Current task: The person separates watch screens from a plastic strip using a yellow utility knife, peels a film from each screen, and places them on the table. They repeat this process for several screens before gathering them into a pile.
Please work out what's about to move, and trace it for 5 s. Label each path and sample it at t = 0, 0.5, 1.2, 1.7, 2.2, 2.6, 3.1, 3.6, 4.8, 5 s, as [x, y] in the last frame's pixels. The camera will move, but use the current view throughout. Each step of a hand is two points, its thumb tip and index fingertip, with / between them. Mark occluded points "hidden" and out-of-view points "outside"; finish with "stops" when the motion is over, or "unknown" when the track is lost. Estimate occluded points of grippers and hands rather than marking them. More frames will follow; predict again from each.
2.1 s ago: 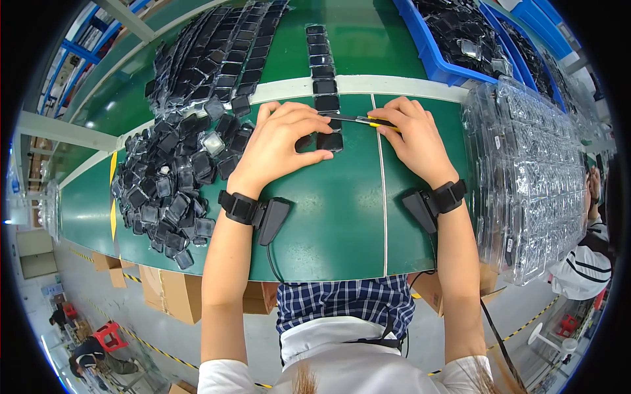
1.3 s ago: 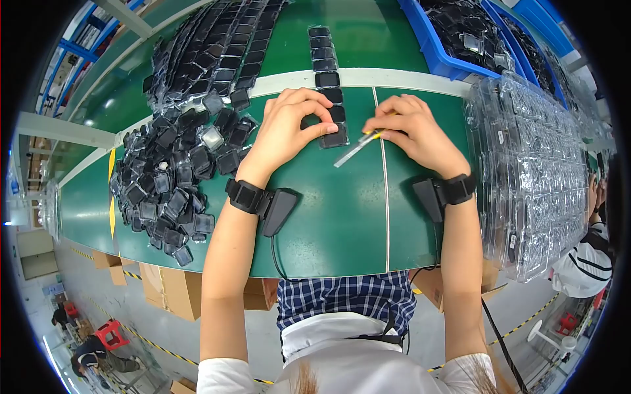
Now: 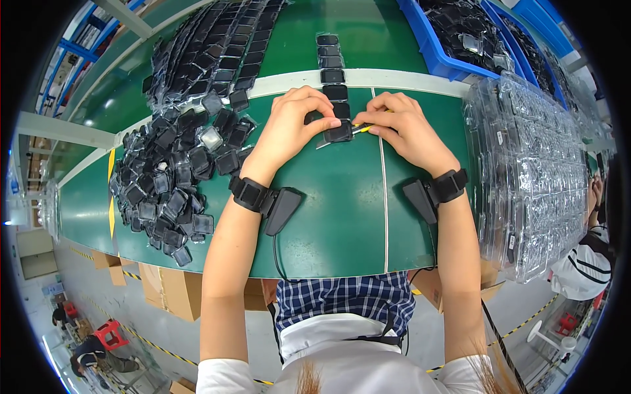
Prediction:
yellow utility knife: [361, 129] [375, 113] [367, 130] [383, 126] [368, 115] [364, 134] [381, 136] [368, 123] [371, 119] [380, 108]
plastic strip of watch screens: [333, 86] [332, 85] [333, 90] [331, 90] [335, 90] [331, 101] [331, 104] [333, 102] [312, 98] [315, 96]
left hand: [333, 125]/[326, 116] [319, 143]/[320, 123] [334, 123]/[329, 116] [325, 119]/[318, 114] [329, 142]/[332, 126] [335, 129]/[328, 122] [328, 127]/[321, 120] [325, 151]/[323, 137] [291, 106]/[288, 99] [317, 126]/[312, 110]
right hand: [375, 130]/[362, 118] [390, 120]/[379, 105] [378, 134]/[366, 121] [397, 128]/[385, 115] [386, 121]/[375, 107] [374, 138]/[362, 125] [398, 137]/[384, 125] [381, 130]/[373, 115] [387, 124]/[375, 111] [394, 116]/[385, 102]

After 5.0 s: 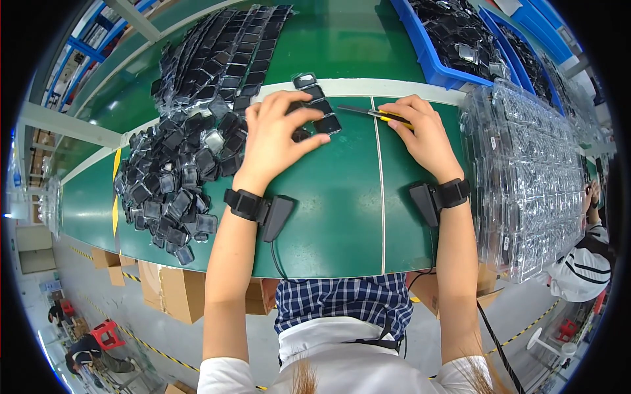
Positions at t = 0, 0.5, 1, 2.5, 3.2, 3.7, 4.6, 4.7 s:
yellow utility knife: [379, 115] [366, 142] [366, 144] [367, 144] [382, 125] [373, 138] [383, 150] [381, 150]
plastic strip of watch screens: [317, 103] [334, 126] [332, 127] [342, 136] [335, 135] [345, 132] [347, 148] [347, 147]
black watch screen: [290, 114] [274, 102] stops
left hand: [318, 132]/[313, 117] [324, 141]/[322, 133] [327, 140]/[321, 136] [339, 144]/[332, 136] [300, 128]/[295, 120] [332, 149]/[333, 137] [340, 145]/[335, 137] [340, 145]/[335, 137]
right hand: [392, 123]/[383, 109] [376, 145]/[362, 133] [377, 146]/[364, 136] [380, 147]/[367, 136] [397, 131]/[385, 118] [382, 142]/[372, 132] [395, 151]/[383, 142] [397, 150]/[384, 141]

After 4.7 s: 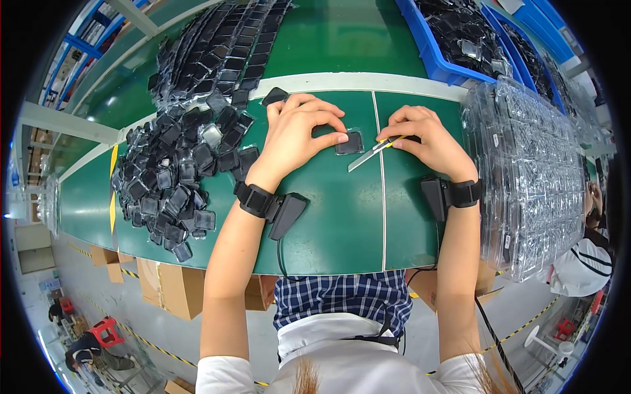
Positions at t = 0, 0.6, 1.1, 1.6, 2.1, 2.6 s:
yellow utility knife: [382, 146] [410, 106] [399, 107] [396, 109] [384, 117] [370, 139]
plastic strip of watch screens: [348, 143] [336, 125] hidden hidden hidden hidden
plastic strip of watch screens: [261, 49] [261, 49] [261, 49] [283, 33] [315, 61] [317, 77]
left hand: [340, 140]/[335, 133] [348, 128]/[336, 102] [271, 110]/[252, 107] [272, 84]/[279, 76] [327, 139]/[336, 133] [338, 127]/[336, 112]
right hand: [398, 146]/[385, 137] [415, 113]/[405, 98] [412, 115]/[403, 101] [408, 116]/[400, 101] [396, 125]/[387, 110] [383, 144]/[369, 130]

